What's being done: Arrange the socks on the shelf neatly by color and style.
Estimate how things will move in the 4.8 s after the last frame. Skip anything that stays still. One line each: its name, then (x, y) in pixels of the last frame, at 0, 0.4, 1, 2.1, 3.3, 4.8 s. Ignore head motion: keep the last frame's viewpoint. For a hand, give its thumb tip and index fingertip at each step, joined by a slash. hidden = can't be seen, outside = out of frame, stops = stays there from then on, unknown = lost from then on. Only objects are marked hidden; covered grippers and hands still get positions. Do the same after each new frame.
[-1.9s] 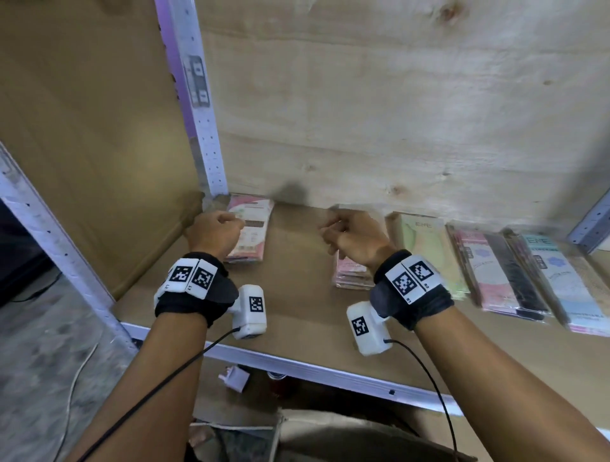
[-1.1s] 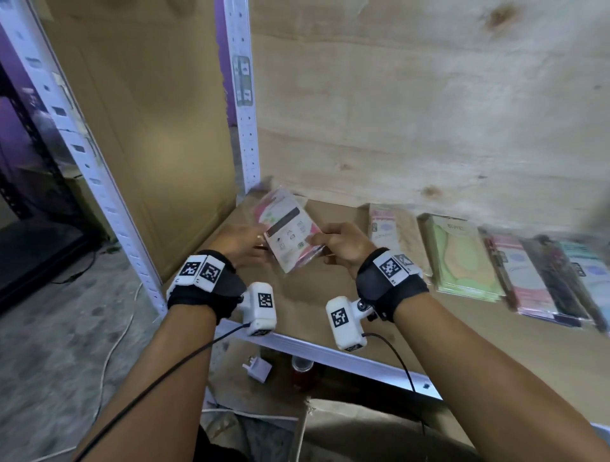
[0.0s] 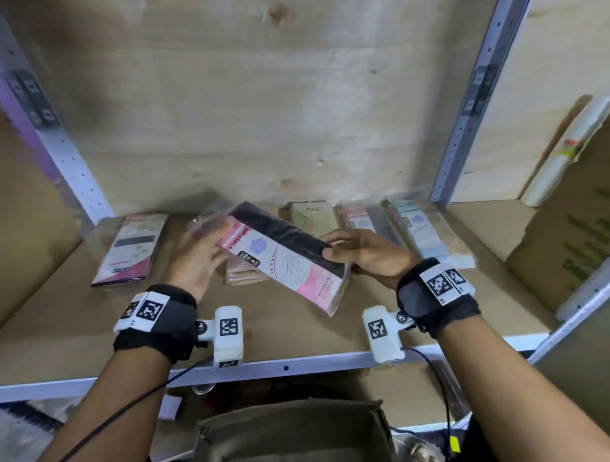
pink and black stocking packet: (281, 255) (288, 276) (281, 268) (348, 215) (374, 233) (374, 226)
left hand: (233, 224)/(233, 218) (220, 222)/(225, 244) (226, 213)/(251, 227) (356, 245)/(349, 230) (372, 254)/(355, 244) (102, 263)/(101, 270)
right hand: (322, 252)/(317, 247) (335, 267)/(325, 255) (330, 265)/(325, 264) (377, 234)/(380, 233) (401, 248)/(404, 239) (147, 263)/(143, 259)

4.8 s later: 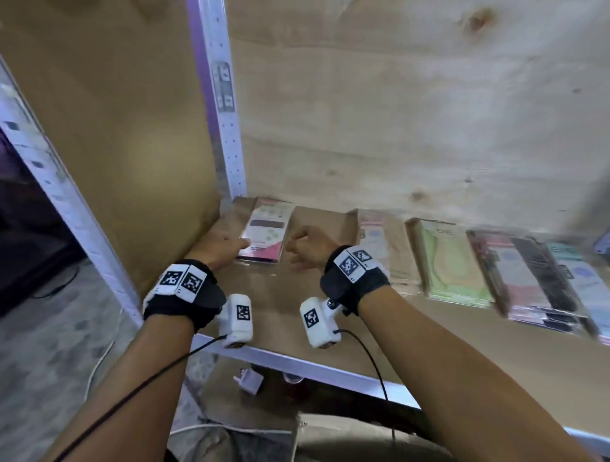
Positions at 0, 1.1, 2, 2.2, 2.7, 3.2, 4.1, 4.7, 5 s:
pink and black stocking packet: (266, 230) (347, 217) (403, 282) (411, 271) (405, 257) (419, 257) (430, 259) (421, 249) (426, 257)
left hand: (250, 240)/(244, 245) (350, 206)/(344, 205) (357, 222)/(358, 229) (351, 218)/(345, 251) (343, 214)/(360, 231) (364, 212)/(370, 225) (375, 224)/(383, 238) (426, 276)/(422, 264) (402, 267)/(409, 255)
right hand: (288, 249)/(289, 246) (427, 186)/(400, 208) (468, 284)/(457, 278) (481, 267)/(469, 271) (478, 269)/(460, 262) (490, 264)/(477, 260) (502, 266)/(487, 258) (462, 286)/(472, 263) (457, 289)/(459, 288)

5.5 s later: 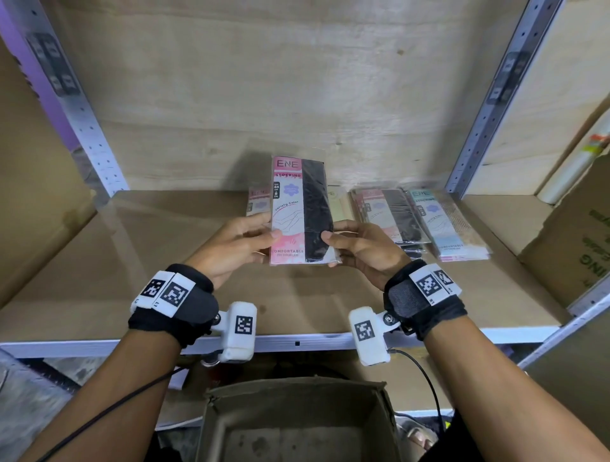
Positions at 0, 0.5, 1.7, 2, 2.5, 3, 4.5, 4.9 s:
pink and black stocking packet: (301, 211) (314, 200) (392, 214) stops
left hand: (282, 235)/(292, 214) (292, 224)/(295, 213) (380, 226)/(369, 221) (379, 229)/(368, 223) (340, 197)/(336, 197) (261, 214)/(254, 219) (393, 209)/(378, 206) (399, 220)/(379, 214)
right hand: (323, 236)/(323, 234) (344, 237)/(341, 218) (424, 232)/(421, 225) (423, 233)/(420, 226) (416, 206)/(416, 201) (287, 216)/(294, 220) (414, 218)/(417, 210) (412, 224)/(414, 220)

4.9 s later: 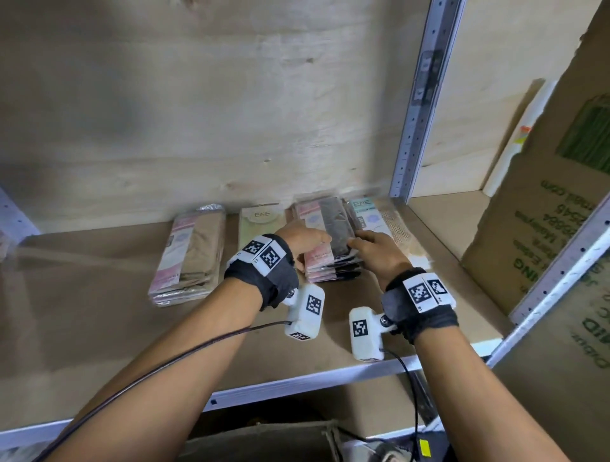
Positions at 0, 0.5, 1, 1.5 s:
pink and black stocking packet: (326, 231) (330, 232) (323, 213) (323, 213)
left hand: (330, 239)/(313, 232) (329, 238)/(313, 234) (395, 191)/(382, 191) (414, 223)/(392, 223)
right hand: (347, 241)/(352, 234) (348, 236)/(346, 235) (424, 227)/(418, 220) (412, 233)/(415, 226)

